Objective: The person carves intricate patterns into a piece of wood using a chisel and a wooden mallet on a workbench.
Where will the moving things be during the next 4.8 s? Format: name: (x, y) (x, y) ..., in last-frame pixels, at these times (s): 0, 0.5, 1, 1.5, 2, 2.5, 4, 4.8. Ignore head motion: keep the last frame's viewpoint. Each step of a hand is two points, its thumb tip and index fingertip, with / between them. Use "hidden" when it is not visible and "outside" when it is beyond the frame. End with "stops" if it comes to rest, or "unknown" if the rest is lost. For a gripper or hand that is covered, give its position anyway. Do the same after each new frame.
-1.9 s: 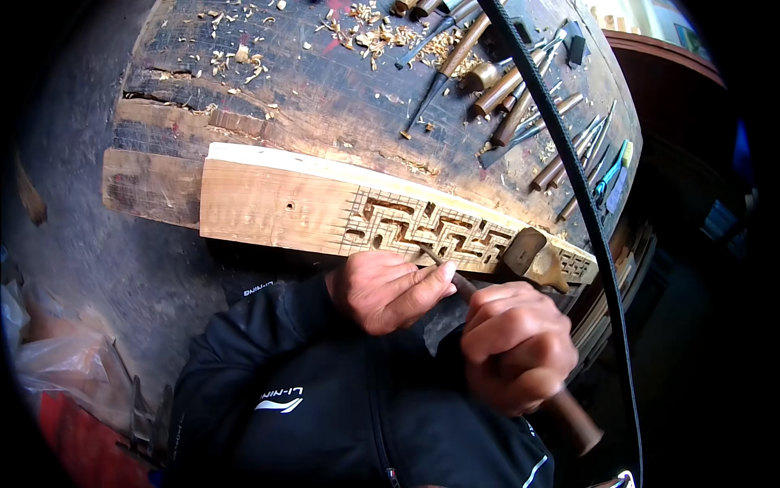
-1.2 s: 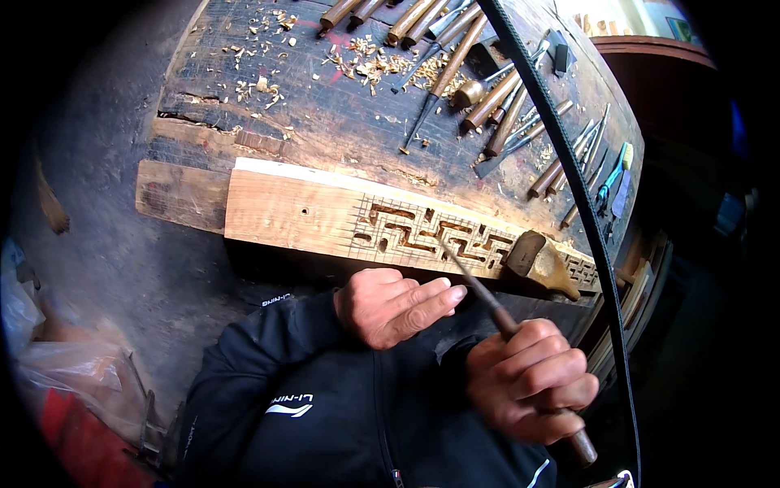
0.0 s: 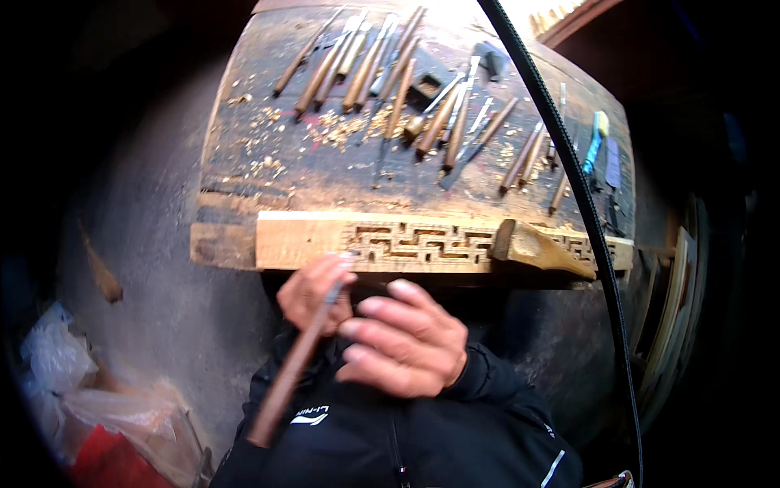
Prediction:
long chisel with dark wooden handle: (299, 360) (215, 237) (226, 224) (269, 230) (267, 235) (266, 241) (360, 204) (381, 211)
wooden mallet: (536, 249) (532, 244) (531, 227) (532, 229) (528, 231) (527, 229) (555, 196) (509, 226)
left hand: (349, 270)/(344, 265) (286, 208)/(289, 201) (297, 217)/(289, 208) (342, 238)/(337, 230) (342, 238)/(339, 232) (344, 242)/(340, 232) (362, 231)/(368, 217) (372, 233)/(367, 226)
right hand: (343, 368)/(358, 347) (491, 265)/(536, 233) (492, 258)/(524, 215) (512, 238)/(533, 202) (509, 232)/(539, 198) (511, 231)/(538, 199) (500, 194)/(546, 93) (496, 186)/(463, 140)

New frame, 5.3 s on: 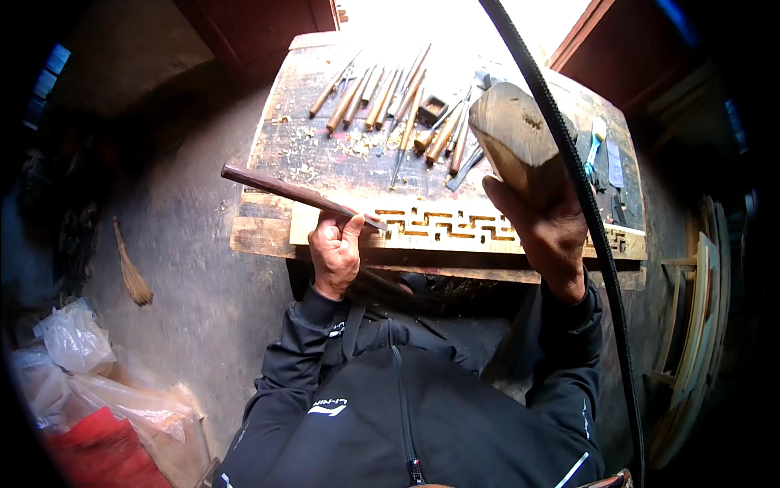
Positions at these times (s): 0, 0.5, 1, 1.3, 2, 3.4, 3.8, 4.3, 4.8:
long chisel with dark wooden handle: (305, 196) (314, 207) (319, 207) (327, 203) (391, 192) (321, 211) (333, 207) (378, 197) (373, 208)
wooden mallet: (530, 152) (506, 162) (502, 162) (491, 158) (465, 113) (470, 179) (453, 173) (445, 109) (439, 146)
left hand: (360, 215)/(361, 212) (369, 237)/(369, 242) (374, 238)/(373, 243) (375, 229)/(376, 222) (386, 228)/(384, 217) (373, 228)/(371, 222) (380, 227)/(378, 220) (390, 227)/(383, 225) (388, 230)/(380, 227)
right hand: (488, 186)/(511, 137) (471, 197)/(493, 140) (470, 197)/(490, 138) (463, 194)/(478, 130) (469, 106)/(412, 43) (450, 199)/(464, 123) (450, 188)/(448, 116) (451, 127)/(432, 31) (448, 160)/(411, 93)

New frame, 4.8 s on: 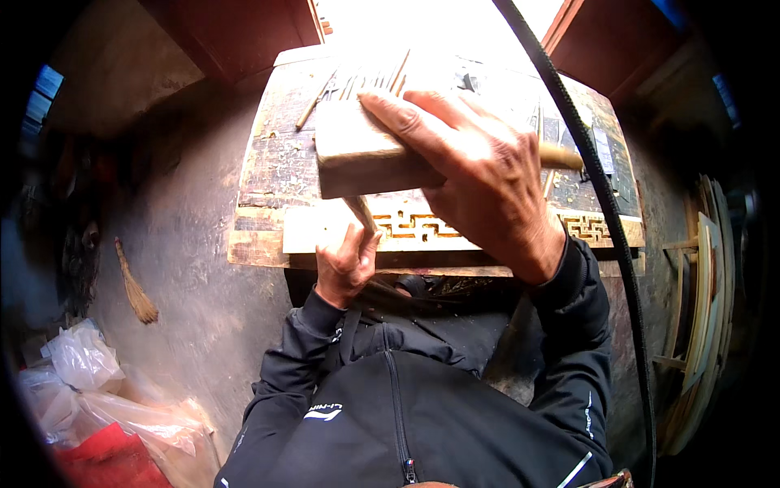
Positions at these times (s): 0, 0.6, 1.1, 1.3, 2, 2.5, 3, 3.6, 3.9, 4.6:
long chisel with dark wooden handle: (361, 212) (281, 217) (279, 235) (280, 233) (283, 232) (291, 226) (302, 206) (298, 206) (285, 226) (308, 213)
wooden mallet: (408, 146) (485, 188) (463, 222) (464, 222) (465, 221) (457, 211) (348, 142) (311, 113) (371, 145) (385, 160)
left hand: (377, 232)/(369, 230) (341, 226)/(340, 218) (343, 240)/(331, 232) (344, 239)/(334, 233) (347, 238)/(340, 233) (353, 237)/(347, 228) (355, 229)/(352, 212) (350, 237)/(351, 225) (343, 234)/(335, 222) (341, 232)/(336, 211)
right hand: (422, 159)/(375, 99) (482, 196)/(475, 144) (469, 234)/(460, 188) (453, 234)/(462, 189) (444, 233)/(463, 189) (464, 222)/(450, 174) (363, 137)/(358, 104) (340, 110)/(344, 97) (381, 135)/(380, 120) (392, 159)/(395, 131)

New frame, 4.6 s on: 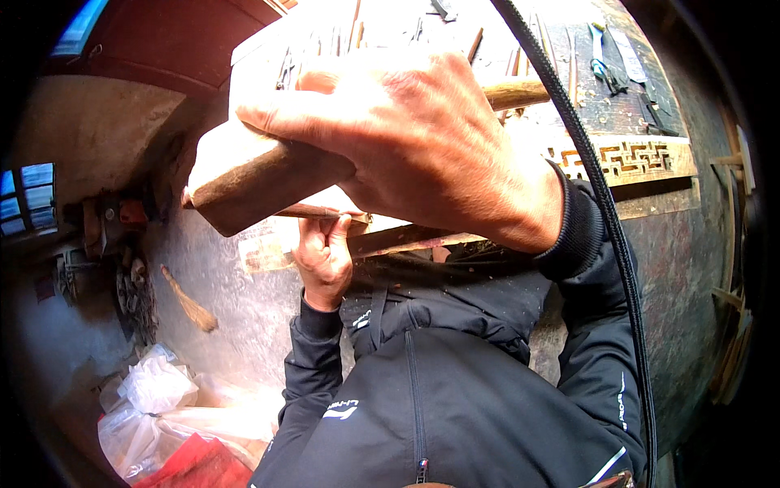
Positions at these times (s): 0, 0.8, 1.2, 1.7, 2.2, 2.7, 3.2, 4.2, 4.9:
long chisel with dark wooden handle: (296, 211) (299, 204) (251, 206) (271, 206) (291, 206) (334, 234) (262, 231) (439, 227) (481, 200)
wooden mallet: (292, 165) (272, 165) (204, 191) (120, 216) (235, 153) (487, 151) (530, 176) (529, 173) (545, 163)
left hand: (338, 219)/(326, 199) (341, 217)/(333, 199) (338, 223)/(334, 206) (358, 240)/(346, 221) (356, 223)/(349, 208) (369, 223)/(363, 211) (321, 216)/(306, 205) (386, 206)/(381, 175) (443, 217)/(425, 183)
right hand: (306, 157)/(288, 125) (295, 163)/(293, 131) (166, 180)/(169, 147) (223, 210)/(168, 132) (294, 125)/(226, 100) (504, 143)/(469, 107) (534, 186)/(528, 136) (531, 185)/(528, 132) (538, 181)/(546, 137)

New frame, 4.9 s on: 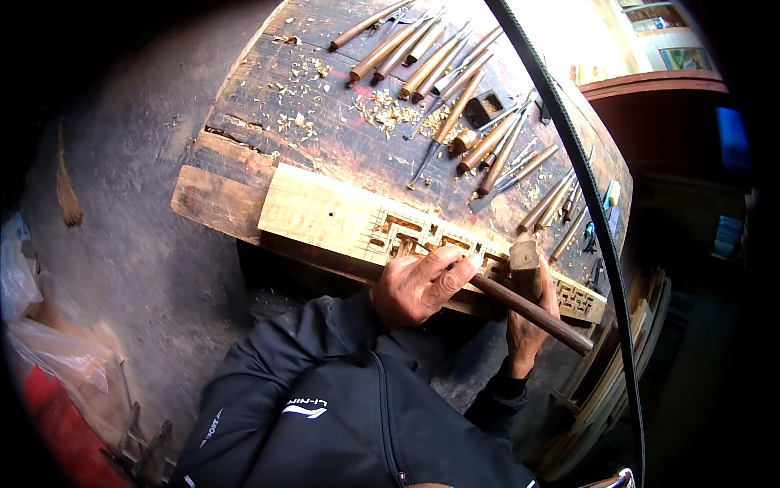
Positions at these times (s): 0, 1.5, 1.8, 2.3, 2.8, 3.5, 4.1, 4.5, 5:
long chisel with dark wooden handle: (509, 299) (516, 257) (517, 255) (429, 189) (347, 134) (354, 137) (355, 142) (360, 142) (399, 143)
wooden mallet: (528, 274) (667, 285) (650, 288) (621, 234) (614, 246) (609, 242) (605, 237) (604, 231) (628, 148)
left hand: (452, 282)/(479, 259) (443, 256)/(466, 225) (443, 252)/(470, 224) (404, 221)/(408, 213) (386, 204)/(385, 191) (387, 206)/(389, 196) (388, 206)/(389, 198) (388, 206)/(389, 196) (396, 207)/(397, 195)
right hand: (513, 282)/(542, 259) (649, 267)/(699, 272) (628, 264)/(681, 254) (586, 225)/(671, 202) (578, 234)/(667, 225) (574, 229)/(669, 222) (574, 227)/(667, 216) (573, 222)/(666, 210) (586, 174)/(682, 155)

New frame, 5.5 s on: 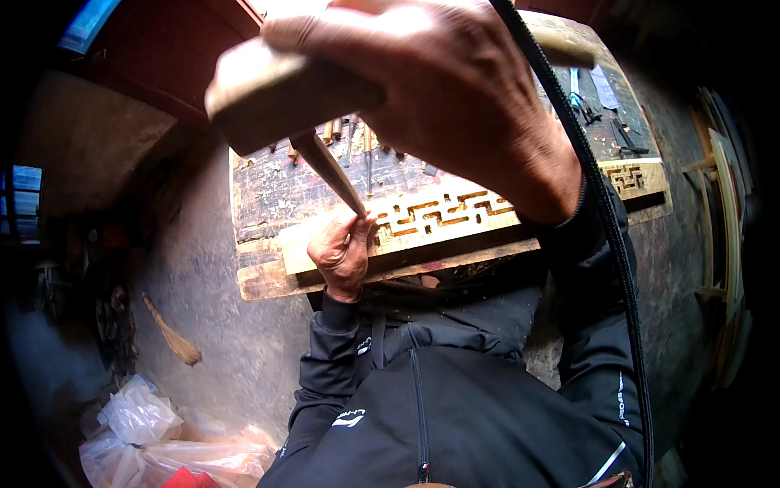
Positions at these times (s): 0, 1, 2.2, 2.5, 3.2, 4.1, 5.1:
long chisel with dark wooden handle: (331, 174) (278, 231) (295, 222) (292, 221) (288, 223) (301, 214) (231, 223)
wooden mallet: (317, 85) (462, 177) (490, 212) (489, 210) (489, 210) (475, 175) (194, 172)
left hand: (369, 217)/(363, 208) (333, 220)/(307, 213) (366, 224)/(350, 222) (364, 224)/(350, 222) (364, 225)/(347, 222) (369, 223)/(355, 222) (357, 237)/(342, 217)
right hand: (360, 84)/(291, 33) (469, 194)/(447, 135) (486, 221)/(482, 180) (482, 224)/(481, 176) (475, 223)/(482, 177) (480, 194)/(466, 137) (263, 131)/(270, 113)

